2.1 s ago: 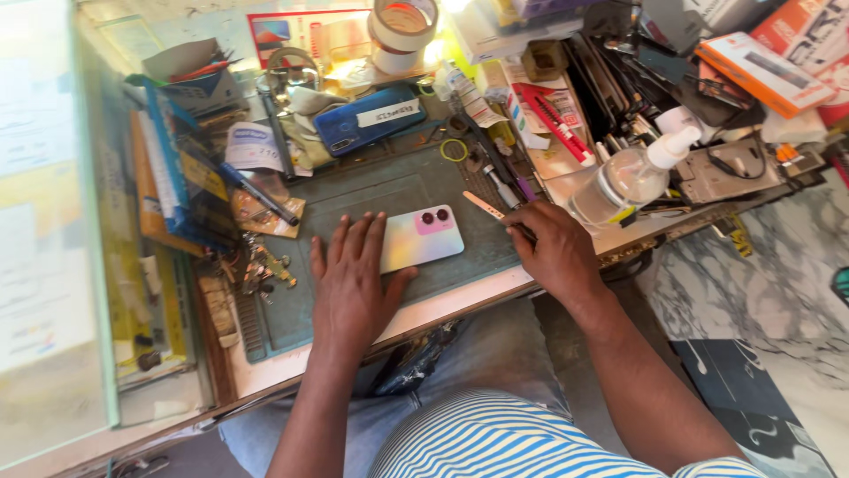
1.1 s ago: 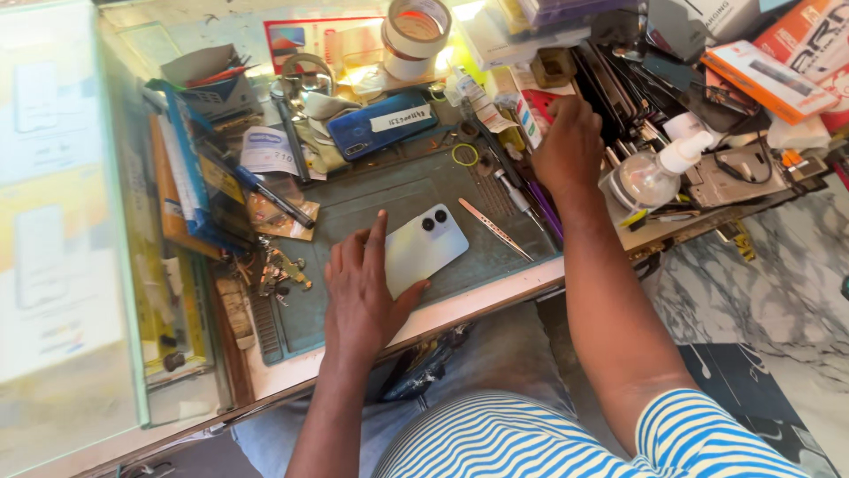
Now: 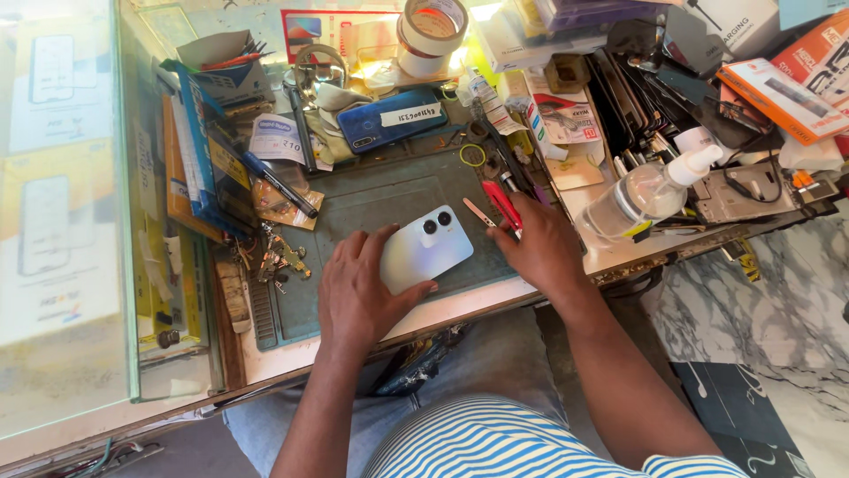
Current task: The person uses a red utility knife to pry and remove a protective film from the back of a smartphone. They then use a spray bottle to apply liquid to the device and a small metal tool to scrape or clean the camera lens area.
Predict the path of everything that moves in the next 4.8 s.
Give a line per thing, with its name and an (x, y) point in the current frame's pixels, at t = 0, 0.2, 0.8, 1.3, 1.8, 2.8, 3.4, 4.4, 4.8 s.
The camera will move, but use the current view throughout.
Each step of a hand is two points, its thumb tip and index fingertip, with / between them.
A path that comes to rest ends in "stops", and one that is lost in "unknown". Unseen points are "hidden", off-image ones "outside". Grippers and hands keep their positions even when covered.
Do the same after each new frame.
iridescent light blue smartphone: (422, 251) (423, 256) (424, 258) (425, 268) (421, 275) (409, 255) (432, 287) (443, 295) (446, 298)
red utility knife: (505, 208) (503, 183) (513, 180) (524, 235) (555, 259) (574, 264) (553, 280) (535, 291) (552, 272)
metal tweezers: (491, 223) (500, 216) (504, 187) (499, 200) stops
left hand: (430, 288)/(393, 228) (430, 291)/(395, 227) (433, 296)/(395, 227) (431, 305)/(396, 236) (426, 311)/(391, 247) (436, 255)/(415, 235) (451, 280)/(432, 255) (461, 285)/(430, 254) (463, 289)/(429, 257)
right hand: (490, 233)/(507, 204) (491, 208)/(502, 188) (502, 197)/(522, 187) (516, 252)/(510, 223) (560, 249)/(546, 207) (533, 242)/(527, 219) (492, 248)/(500, 225) (484, 251)/(491, 236) (492, 252)/(497, 238)

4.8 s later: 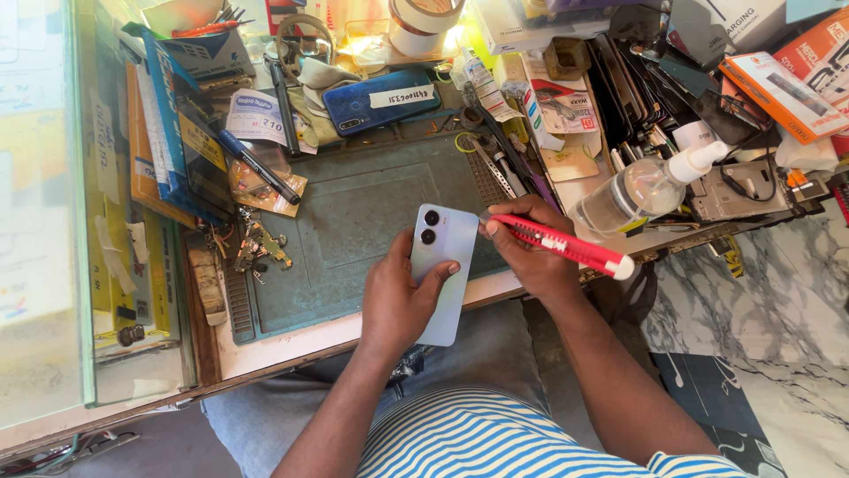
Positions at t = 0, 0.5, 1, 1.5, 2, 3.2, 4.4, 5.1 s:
red utility knife: (557, 243) (563, 247) (562, 234) (563, 223) (564, 222) (561, 218) (548, 201) (541, 199)
left hand: (458, 264)/(422, 231) (456, 269)/(426, 230) (454, 269)/(426, 231) (454, 272)/(427, 230) (453, 275)/(428, 229) (457, 277)/(427, 235) (440, 271)/(419, 232) (442, 270)/(431, 237)
right hand: (490, 226)/(494, 211) (492, 230)/(496, 215) (494, 223)/(498, 210) (508, 224)/(503, 210) (510, 224)/(503, 211) (507, 225)/(505, 216) (490, 211)/(486, 199) (491, 208)/(484, 198)

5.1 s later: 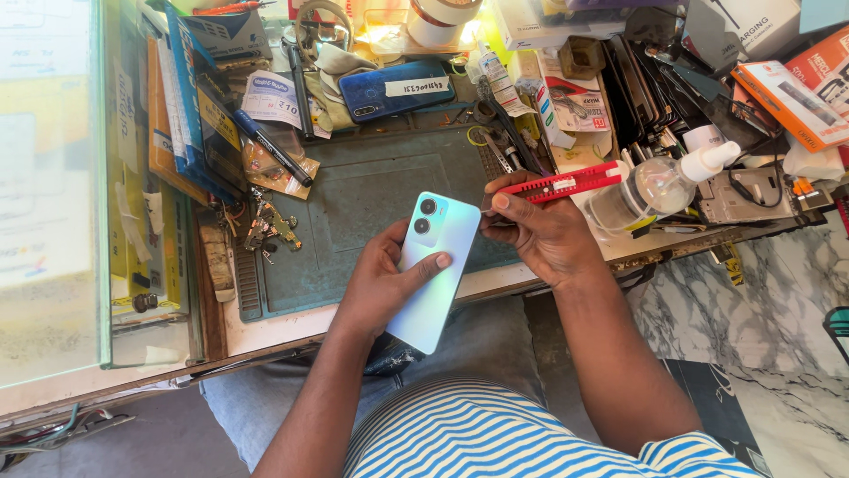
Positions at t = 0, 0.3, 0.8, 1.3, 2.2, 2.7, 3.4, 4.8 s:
iridescent light blue smartphone: (432, 271) (438, 266) (443, 266) (441, 271) (379, 272) (390, 268) (405, 294) (424, 289)
red utility knife: (560, 186) (575, 222) (568, 217) (556, 193) (482, 200) stops
clear spray bottle: (657, 189) (657, 189) (657, 189) (657, 189) (657, 189) (646, 195) (497, 290) (521, 315)
left hand: (450, 258)/(439, 225) (455, 258)/(430, 223) (460, 260)/(427, 215) (459, 261)/(435, 218) (392, 258)/(360, 229) (403, 255)/(382, 223) (412, 290)/(393, 233) (431, 284)/(406, 224)
right hand: (504, 196)/(497, 186) (490, 211)/(501, 194) (495, 209)/(499, 195) (506, 202)/(500, 192) (490, 238)/(475, 230) (607, 189)/(735, 163) (464, 302)/(473, 221) (540, 298)/(507, 203)

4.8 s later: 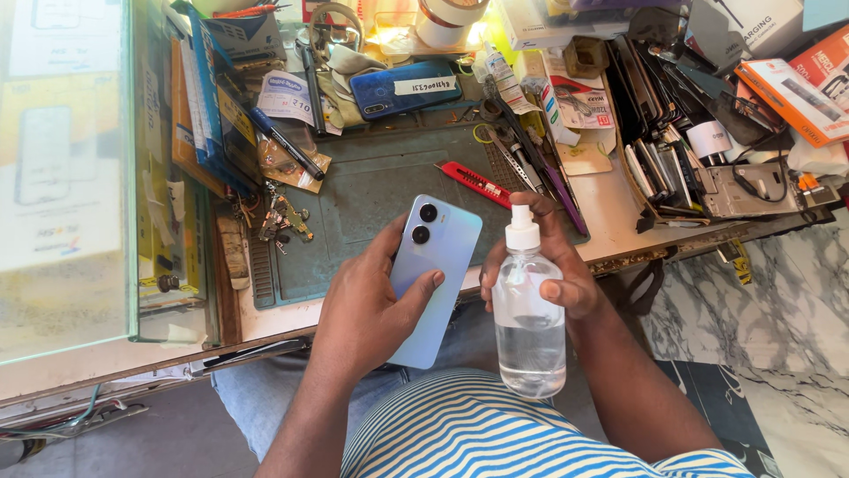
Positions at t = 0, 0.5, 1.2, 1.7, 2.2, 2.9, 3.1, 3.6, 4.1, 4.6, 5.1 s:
iridescent light blue smartphone: (430, 280) (429, 277) (431, 282) (411, 283) (398, 272) (399, 264) (400, 263) (405, 263) (401, 265) (402, 270) (405, 272)
red utility knife: (483, 186) (483, 186) (483, 186) (483, 186) (483, 186) (483, 186) (483, 186) (491, 192) (571, 167) (489, 231) (498, 247)
clear spray bottle: (528, 308) (498, 304) (496, 308) (590, 248) (642, 174) (656, 174) stops
left hand: (437, 275)/(413, 216) (438, 272)/(409, 214) (436, 280)/(409, 223) (418, 276)/(396, 225) (407, 264)/(383, 223) (410, 253)/(384, 217) (410, 253)/(380, 218) (413, 250)/(380, 214) (412, 254)/(385, 216) (408, 261)/(386, 220) (414, 262)/(391, 223)
right hand: (548, 289)/(514, 195) (485, 300)/(486, 216) (482, 301)/(488, 219) (565, 243)/(638, 168) (612, 162)/(723, 120) (547, 177)/(544, 168) (540, 170)/(539, 164) (493, 209)/(489, 183) (533, 202)/(527, 163) (458, 239)/(467, 230) (477, 252)/(462, 242)

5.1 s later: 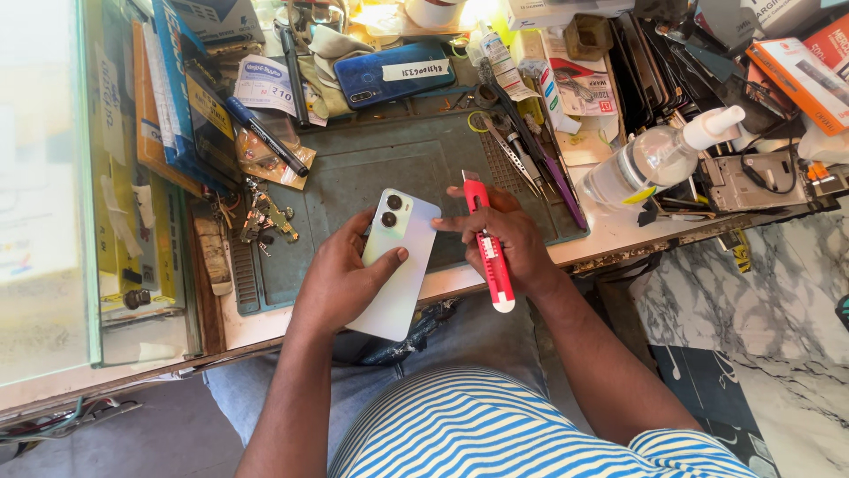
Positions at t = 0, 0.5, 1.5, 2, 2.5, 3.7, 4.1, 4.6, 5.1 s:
iridescent light blue smartphone: (395, 263) (395, 261) (394, 263) (391, 262) (395, 263) (426, 204) (431, 208) (425, 199) (437, 196)
red utility knife: (488, 243) (484, 242) (485, 257) (486, 244) (475, 239) (497, 202) (559, 190) (531, 175) (517, 191)
left hand: (404, 253)/(380, 213) (408, 249)/(380, 208) (405, 253)/(385, 215) (402, 252)/(385, 217) (408, 251)/(390, 213) (427, 188)/(380, 112) (442, 192)/(389, 119) (439, 170)/(371, 112) (449, 166)/(394, 102)
right hand: (468, 242)/(453, 232) (464, 245)/(468, 240) (458, 261)/(453, 254) (461, 242)/(456, 231) (462, 235)/(447, 215) (451, 203)/(473, 188) (557, 184)/(527, 117) (509, 158)/(483, 118) (454, 166)/(462, 122)

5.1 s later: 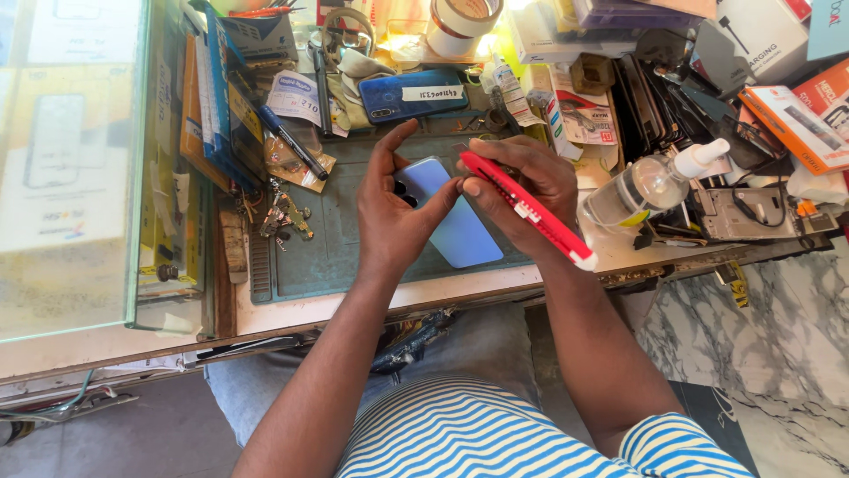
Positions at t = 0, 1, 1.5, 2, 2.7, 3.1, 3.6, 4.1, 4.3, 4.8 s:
iridescent light blue smartphone: (447, 214) (429, 285) (431, 292) (432, 297) (430, 308) stops
red utility knife: (525, 208) (521, 254) (523, 259) (518, 266) (509, 282) (531, 246) (530, 238) (523, 228) stops
left hand: (461, 186)/(412, 123) (454, 235)/(393, 161) (454, 243)/(401, 169) (458, 247)/(405, 176) (457, 260)/(412, 187) (463, 262)/(417, 188) (461, 268)/(421, 191) (460, 269)/(425, 203) (461, 268)/(428, 207) (459, 266)/(431, 225)
right hand: (466, 185)/(477, 144) (466, 231)/(470, 214) (464, 239)/(467, 223) (459, 245)/(463, 229) (461, 257)/(463, 242) (471, 246)/(469, 234) (477, 244)/(474, 233) (485, 240)/(472, 232) stops

